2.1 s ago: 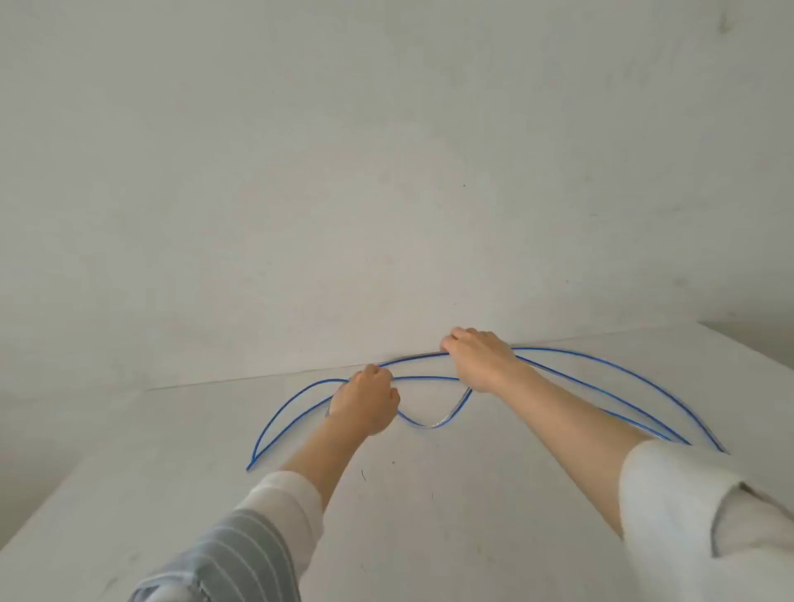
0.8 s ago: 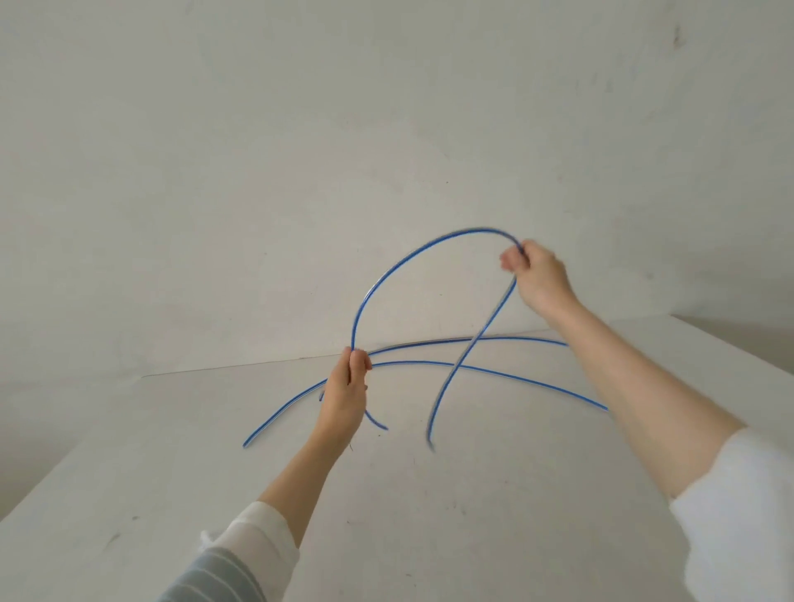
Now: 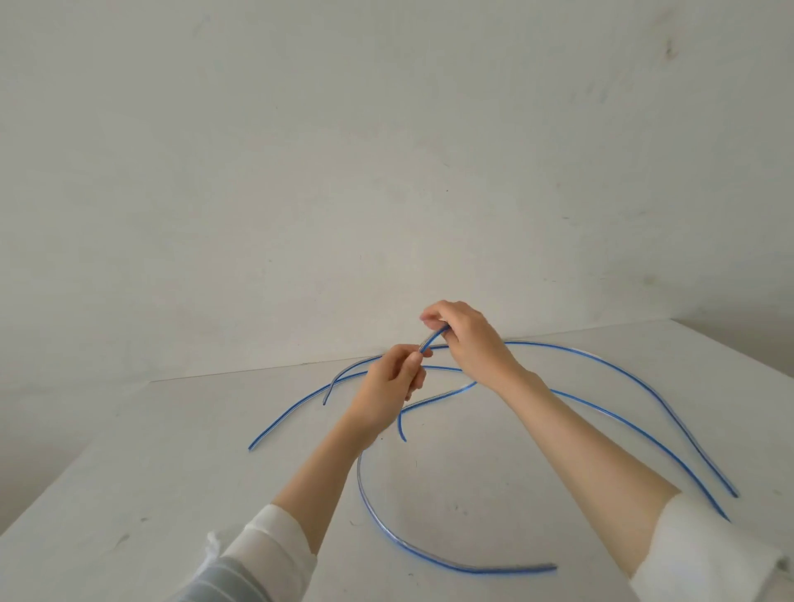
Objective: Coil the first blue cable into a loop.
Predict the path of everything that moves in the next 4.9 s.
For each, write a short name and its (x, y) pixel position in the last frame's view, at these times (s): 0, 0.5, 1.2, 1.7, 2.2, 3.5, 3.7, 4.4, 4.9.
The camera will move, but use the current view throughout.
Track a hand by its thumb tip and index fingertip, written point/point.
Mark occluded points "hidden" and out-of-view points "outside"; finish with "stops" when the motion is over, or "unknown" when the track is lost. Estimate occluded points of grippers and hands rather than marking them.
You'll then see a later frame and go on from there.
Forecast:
blue cable: (440, 397) (469, 408) (384, 421) (413, 435) (459, 453) (402, 300) (381, 338) (390, 342) (377, 327)
left hand: (415, 353)/(433, 360) (396, 355)/(391, 393) (322, 305)/(339, 289) (354, 329)/(375, 319) (385, 378)/(380, 392) (379, 360)/(359, 381) (357, 344)/(350, 366) (362, 316)/(367, 342) (318, 268)/(326, 290)
right hand: (448, 327)/(425, 315) (444, 310)/(447, 298) (407, 385)/(397, 377) (439, 393)/(404, 373) (416, 373)/(412, 376) (400, 336)/(397, 344) (407, 344)/(403, 338) (404, 378)/(403, 367) (436, 405)/(414, 411)

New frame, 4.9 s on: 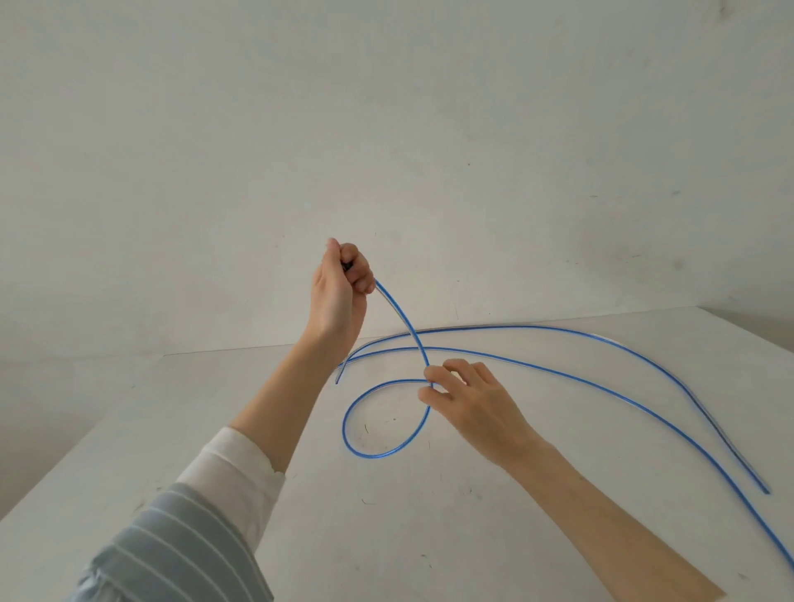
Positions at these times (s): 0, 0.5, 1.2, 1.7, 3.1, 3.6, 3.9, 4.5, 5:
blue cable: (395, 305) (390, 352) (451, 325) (422, 340) (398, 302) (397, 322) (385, 335) (416, 334) (456, 352)
left hand: (334, 241)/(344, 265) (352, 281)/(359, 295) (443, 345)/(438, 393) (412, 328)/(411, 361) (355, 295)/(366, 331) (347, 282)/(355, 302) (346, 286)/(358, 303) (431, 342)/(434, 373) (449, 362)/(441, 395)
right hand: (453, 388)/(430, 393) (451, 350)/(441, 359) (471, 286)/(465, 285) (471, 279)/(480, 271) (440, 358)/(430, 344) (434, 396)/(415, 386) (433, 416)/(418, 399) (435, 368)/(441, 367) (452, 325)/(467, 323)

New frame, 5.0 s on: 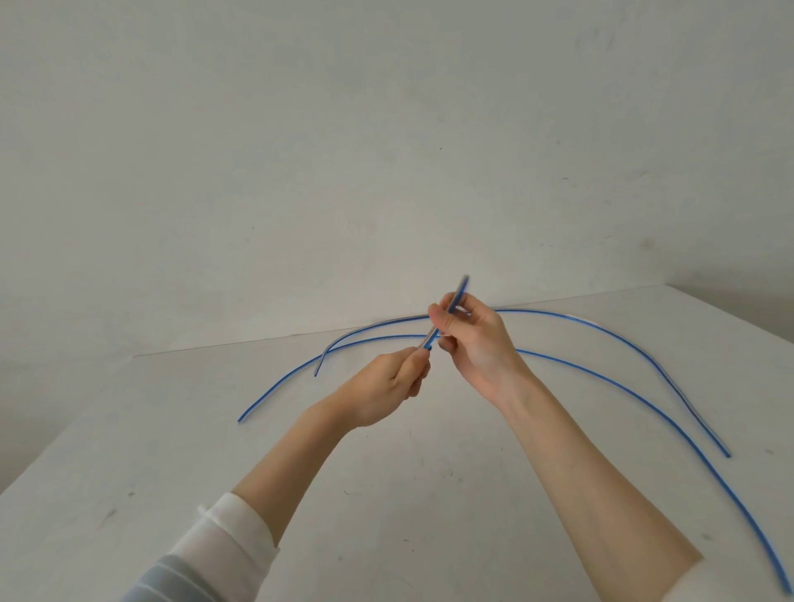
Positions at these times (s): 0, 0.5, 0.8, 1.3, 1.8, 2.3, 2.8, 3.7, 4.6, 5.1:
blue cable: (431, 338) (396, 343) (375, 334) (370, 315) (352, 294) (348, 324) (400, 347) (413, 351) (392, 366) (399, 383)
left hand: (424, 349)/(417, 382) (371, 335)/(381, 357) (336, 328)/(357, 329) (336, 329)/(352, 301) (306, 283)/(322, 268) (325, 280)/(342, 297) (386, 313)/(414, 361) (369, 325)/(380, 366) (348, 343)/(386, 372) (388, 395)/(394, 387)
right hand: (426, 311)/(441, 308) (454, 301)/(457, 301) (422, 327)/(421, 320) (470, 309)/(452, 318) (407, 336)/(408, 353) (360, 365)/(364, 363) (399, 312)/(412, 298) (420, 328)/(407, 319) (417, 359)/(410, 344) (426, 364)/(412, 354)

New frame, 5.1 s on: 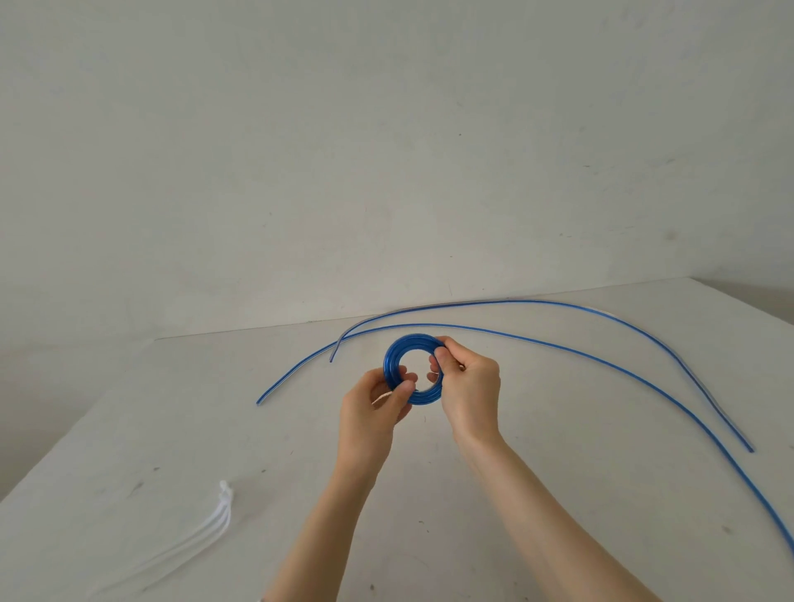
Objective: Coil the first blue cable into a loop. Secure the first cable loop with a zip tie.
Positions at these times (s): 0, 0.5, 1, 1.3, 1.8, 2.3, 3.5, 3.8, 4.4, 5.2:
blue cable: (416, 369) (409, 371) (406, 384) (388, 402) (317, 430) (196, 454) (217, 435) (202, 445) (167, 441) (214, 416)
white zip tie: (189, 540) (189, 540) (189, 540) (189, 540) (189, 540) (189, 540) (189, 540) (189, 540) (226, 503) (241, 424)
left hand: (404, 380)/(411, 373) (401, 386)/(404, 379) (403, 406)/(406, 397) (335, 374)/(378, 392) (292, 388)/(306, 428) (165, 417)/(196, 445) (173, 411)/(188, 442) (163, 423)/(168, 447) (132, 427)/(129, 450) (184, 415)/(207, 419)
right hand: (442, 351)/(429, 340) (435, 349)/(422, 340) (427, 358)/(412, 350) (404, 370)/(384, 366) (319, 392)/(313, 375) (186, 416)/(190, 402) (230, 439)/(229, 432) (217, 444)/(214, 434) (233, 475)/(233, 473) (306, 388)/(315, 392)

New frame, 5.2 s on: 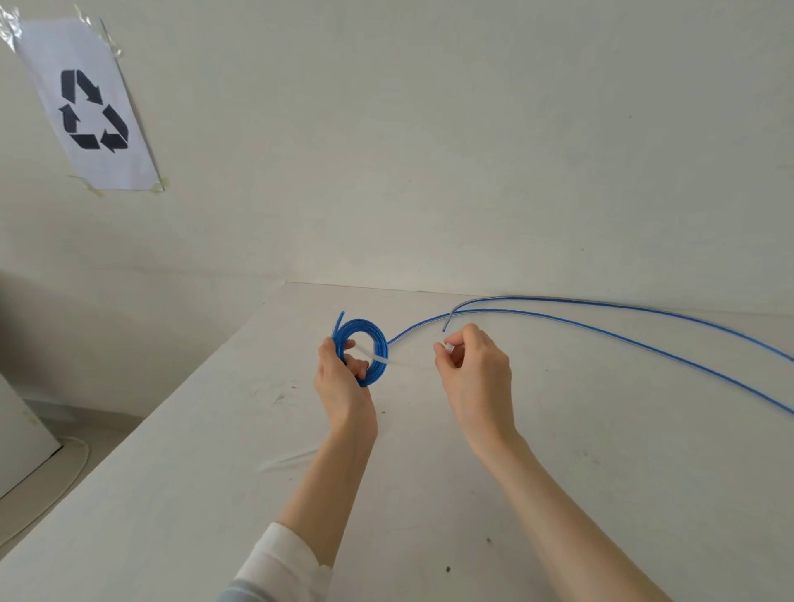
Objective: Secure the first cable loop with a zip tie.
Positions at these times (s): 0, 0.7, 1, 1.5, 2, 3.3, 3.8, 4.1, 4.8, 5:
blue cable: (361, 351) (412, 381) (420, 386) (430, 401) (431, 423) (431, 398) (443, 413) (451, 403) stops
white zip tie: (392, 362) (405, 358) (402, 352) (417, 367) (420, 383) (448, 393) (456, 382) (473, 359) (478, 374) (479, 369)
left hand: (337, 345)/(356, 353) (391, 345)/(412, 333) (400, 354)/(423, 346) (405, 359)/(426, 366) (398, 375)/(420, 366) (412, 392)/(428, 373) (422, 368)/(446, 376) (425, 354)/(455, 370) (428, 358)/(446, 387) (428, 360)/(450, 386)
right hand: (445, 345)/(453, 351) (418, 347)/(418, 342) (421, 342)/(421, 342) (425, 342)/(425, 348) (424, 355)/(426, 355) (431, 364)/(438, 366) (437, 345)/(439, 350) (469, 327)/(465, 334) (455, 341)/(463, 346) (463, 335)/(468, 344)

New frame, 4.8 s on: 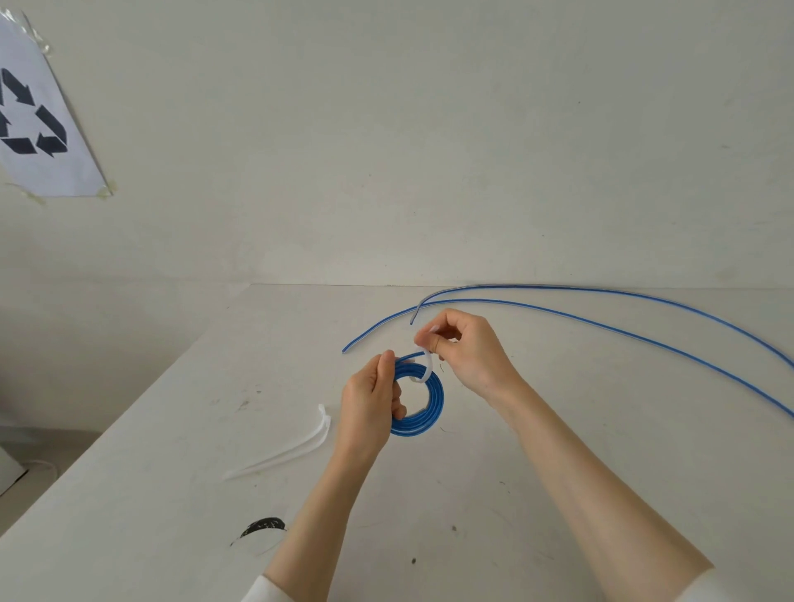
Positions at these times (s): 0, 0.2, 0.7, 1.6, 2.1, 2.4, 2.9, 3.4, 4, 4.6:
blue cable: (414, 398) (414, 399) (407, 402) (418, 405) (433, 405) (440, 391) (442, 388) (418, 369) (391, 360) (303, 338)
white zip tie: (428, 366) (430, 361) (412, 358) (421, 361) (439, 356) (449, 346) (452, 342) (421, 319) (389, 312) (296, 316)
left hand: (388, 353)/(407, 381) (389, 355)/(411, 380) (376, 365)/(387, 393) (392, 374)/(409, 394) (415, 383)/(417, 356) (427, 393)/(434, 384) (424, 393)/(436, 383) (398, 375)/(409, 368) (376, 369)/(383, 365) (296, 334)/(273, 345)
right hand: (413, 334)/(421, 339) (423, 328)/(426, 336) (400, 341)/(408, 348) (419, 344)/(422, 348) (444, 344)/(440, 348) (456, 330)/(450, 337) (461, 321)/(454, 330) (437, 324)/(420, 342) (413, 351)/(409, 357) (418, 336)/(417, 331)

